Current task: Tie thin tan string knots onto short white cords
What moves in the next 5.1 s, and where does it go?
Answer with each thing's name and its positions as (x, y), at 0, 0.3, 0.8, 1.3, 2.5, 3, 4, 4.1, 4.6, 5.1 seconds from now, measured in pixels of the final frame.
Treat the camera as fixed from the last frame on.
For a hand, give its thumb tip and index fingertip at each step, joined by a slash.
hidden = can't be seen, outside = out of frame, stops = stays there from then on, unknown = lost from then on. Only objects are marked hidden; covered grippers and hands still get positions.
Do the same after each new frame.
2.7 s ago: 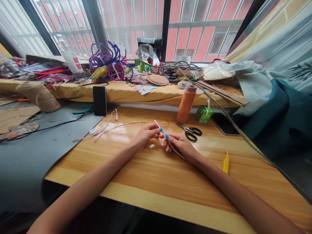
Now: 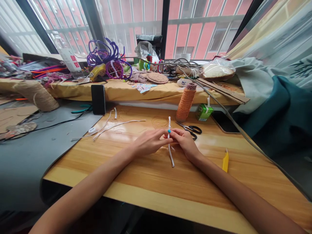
short white cord: (169, 143) (170, 141) (168, 129) (167, 130) (161, 128) (160, 128) (165, 136) (165, 135) (164, 134) (166, 133)
left hand: (167, 143)/(172, 140) (167, 142)/(171, 142) (167, 137)/(168, 139) (166, 137)/(165, 138) (162, 128)/(161, 132) (163, 128)/(162, 132) (159, 134)/(167, 133) (159, 132)/(165, 133) (163, 134)/(164, 133) (163, 134)/(164, 133)
right hand: (169, 132)/(165, 134) (170, 131)/(165, 133) (167, 133)/(163, 135) (166, 134)/(163, 136) (163, 137)/(159, 137) (164, 137)/(162, 141) (167, 135)/(166, 142) (167, 135)/(165, 140) (168, 135)/(163, 133) (169, 132)/(165, 134)

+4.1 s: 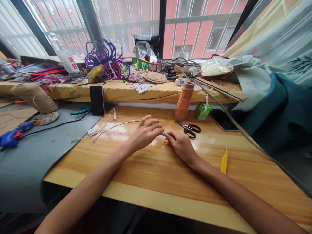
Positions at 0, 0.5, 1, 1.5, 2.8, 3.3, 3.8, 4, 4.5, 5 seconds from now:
short white cord: (164, 135) (163, 133) (165, 132) (165, 134) (169, 132) (170, 132) (169, 131) (169, 132) (161, 139) (159, 142)
left hand: (158, 132)/(164, 132) (162, 133)/(163, 133) (162, 133)/(163, 133) (165, 131)/(166, 128) (163, 139)/(166, 139) (162, 143)/(170, 138) (161, 143)/(168, 139) (162, 140)/(168, 139) (161, 135)/(167, 133) (161, 134)/(162, 136)
right hand: (166, 134)/(165, 139) (167, 134)/(162, 133) (167, 131)/(164, 134) (168, 132)/(163, 134) (171, 129)/(169, 132) (171, 128)/(170, 132) (171, 128)/(170, 132) (171, 128)/(169, 133) (168, 131)/(165, 136) (166, 134)/(163, 138)

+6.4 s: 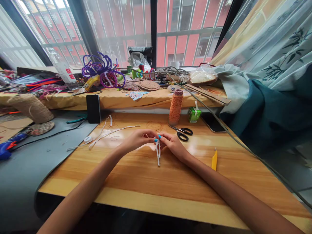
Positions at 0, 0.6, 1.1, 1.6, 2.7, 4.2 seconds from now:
short white cord: (158, 150) (160, 147) (159, 147) (158, 147) (158, 147) (155, 145)
left hand: (156, 140)/(158, 140) (157, 138)/(157, 139) (156, 135)/(156, 135) (156, 135)/(156, 136) (154, 138)/(157, 138) (153, 135)/(155, 132)
right hand: (159, 137)/(155, 140) (158, 138)/(153, 138) (157, 139)/(153, 140) (158, 138)/(153, 140) (156, 140)/(156, 145) (155, 142)/(155, 148)

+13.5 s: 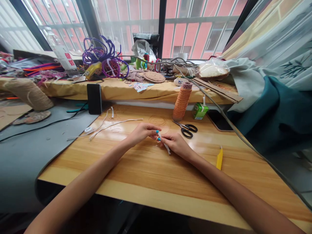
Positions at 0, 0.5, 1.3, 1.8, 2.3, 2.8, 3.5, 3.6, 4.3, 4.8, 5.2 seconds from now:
short white cord: (164, 143) (163, 141) (166, 133) (173, 128) (163, 138) (164, 136) stops
thin tan string: (156, 120) (156, 120) (157, 122) (157, 122) (156, 122) (153, 128) (159, 131) (159, 131) (160, 130) stops
left hand: (159, 132)/(162, 131) (159, 131)/(158, 132) (151, 123)/(153, 122) (151, 128)/(152, 130) (151, 119)/(153, 118) (147, 126)/(145, 129) (162, 134)/(162, 133) (162, 133)/(161, 134) (161, 131)/(160, 135) (160, 128)/(160, 128) (160, 127)/(160, 128)
right hand: (160, 138)/(158, 146) (159, 138)/(157, 144) (164, 131)/(162, 136) (171, 125)/(168, 128) (160, 137)/(160, 143) (162, 134)/(161, 140) (161, 136)/(162, 145) (161, 136)/(161, 144) (161, 134)/(161, 141) (161, 134)/(158, 140) (161, 134)/(157, 137)

